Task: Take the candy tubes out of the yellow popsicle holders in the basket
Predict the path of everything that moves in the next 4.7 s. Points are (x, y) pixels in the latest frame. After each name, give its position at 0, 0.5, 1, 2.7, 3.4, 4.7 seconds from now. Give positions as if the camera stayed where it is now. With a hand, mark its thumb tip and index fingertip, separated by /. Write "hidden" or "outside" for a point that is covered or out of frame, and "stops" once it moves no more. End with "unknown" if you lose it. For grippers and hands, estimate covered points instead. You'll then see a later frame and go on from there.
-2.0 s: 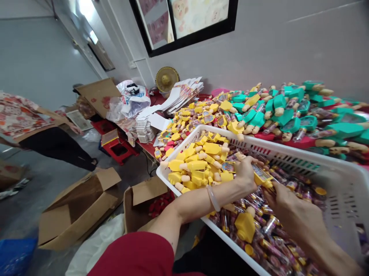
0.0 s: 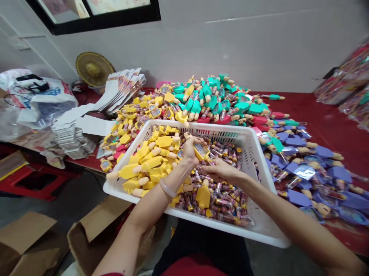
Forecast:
yellow popsicle holder: (201, 150) (176, 99) hidden hidden hidden hidden
clear candy tube with yellow cap: (212, 163) (192, 98) hidden hidden hidden hidden
clear candy tube with yellow cap: hidden hidden hidden (213, 185) (216, 174) (228, 152)
left hand: (195, 132)/(199, 133) (175, 83)/(180, 93) (192, 134)/(186, 139) (200, 176)/(192, 180) (197, 190)/(190, 190) (216, 183)/(206, 176)

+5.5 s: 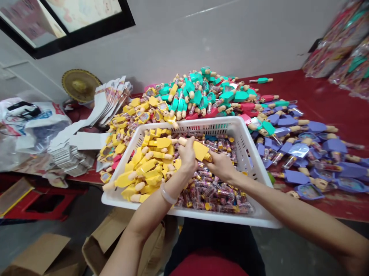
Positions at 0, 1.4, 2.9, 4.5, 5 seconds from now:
yellow popsicle holder: (199, 150) (204, 154) (193, 147) hidden hidden
left hand: (196, 134)/(196, 140) (197, 143)/(197, 146) (186, 130)/(186, 135) (184, 134)/(184, 138) (181, 134)/(181, 137)
right hand: (204, 160)/(205, 159) (219, 161)/(216, 160) (192, 162)/(207, 166) (195, 154)/(199, 153) (189, 156)/(195, 158)

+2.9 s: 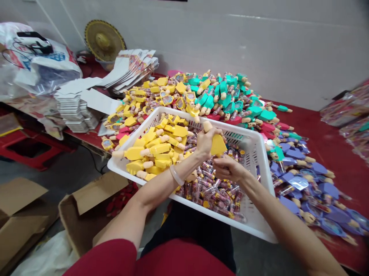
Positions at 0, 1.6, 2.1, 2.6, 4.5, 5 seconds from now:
yellow popsicle holder: hidden (208, 143) (205, 139) (206, 140) (204, 186) (211, 194)
left hand: (214, 126)/(212, 131) (207, 130)/(205, 133) (204, 128)/(204, 131) (209, 126)/(210, 130) (198, 194)/(202, 189) (202, 188)/(210, 187)
right hand: (211, 158)/(223, 167) (211, 152)/(213, 152) (208, 151)/(210, 156) (211, 152)/(209, 157) unknown

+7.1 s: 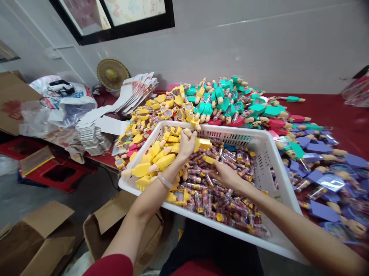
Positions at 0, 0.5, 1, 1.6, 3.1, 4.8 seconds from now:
yellow popsicle holder: (202, 143) (199, 148) (200, 151) (200, 151) hidden hidden
clear candy tube with yellow cap: (212, 162) (215, 154) (214, 158) (213, 157) hidden hidden
left hand: (196, 131)/(193, 131) (194, 135)/(195, 138) (197, 138)/(196, 141) (195, 139)/(194, 142) unknown
right hand: (211, 172)/(212, 171) (218, 159)/(215, 150) (219, 168)/(213, 156) (216, 163)/(213, 155) (237, 193)/(238, 204) (232, 156)/(231, 152)

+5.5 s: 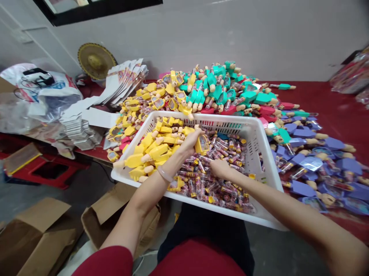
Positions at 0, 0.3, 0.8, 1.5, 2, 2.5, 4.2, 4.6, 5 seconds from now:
yellow popsicle holder: (202, 143) (198, 144) (197, 141) (195, 139) (195, 140) (194, 137) (196, 140) (199, 143) (201, 143)
left hand: (205, 131)/(203, 133) (200, 129)/(198, 132) (196, 126)/(195, 130) (193, 124)/(192, 128) (194, 124)/(193, 129) (189, 122)/(191, 127) (191, 126)/(194, 132) (194, 128)/(198, 133) (195, 127)/(199, 134)
right hand: (212, 171)/(212, 171) (212, 168)/(216, 166) (203, 160)/(205, 158) (204, 143)/(209, 143) (206, 157)/(207, 149) (209, 154)/(206, 149) (213, 157)/(207, 149) (210, 158)/(211, 154) unknown

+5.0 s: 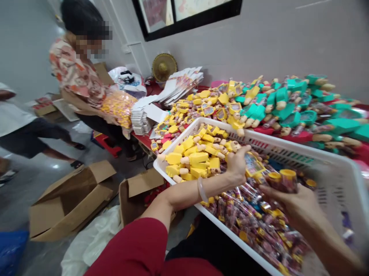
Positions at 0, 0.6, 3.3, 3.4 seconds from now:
yellow popsicle holder: (254, 165) (242, 157) (245, 92) hidden
left hand: (248, 144)/(250, 153) (240, 139)/(240, 146) (261, 106)/(253, 110) (268, 135)/(261, 132)

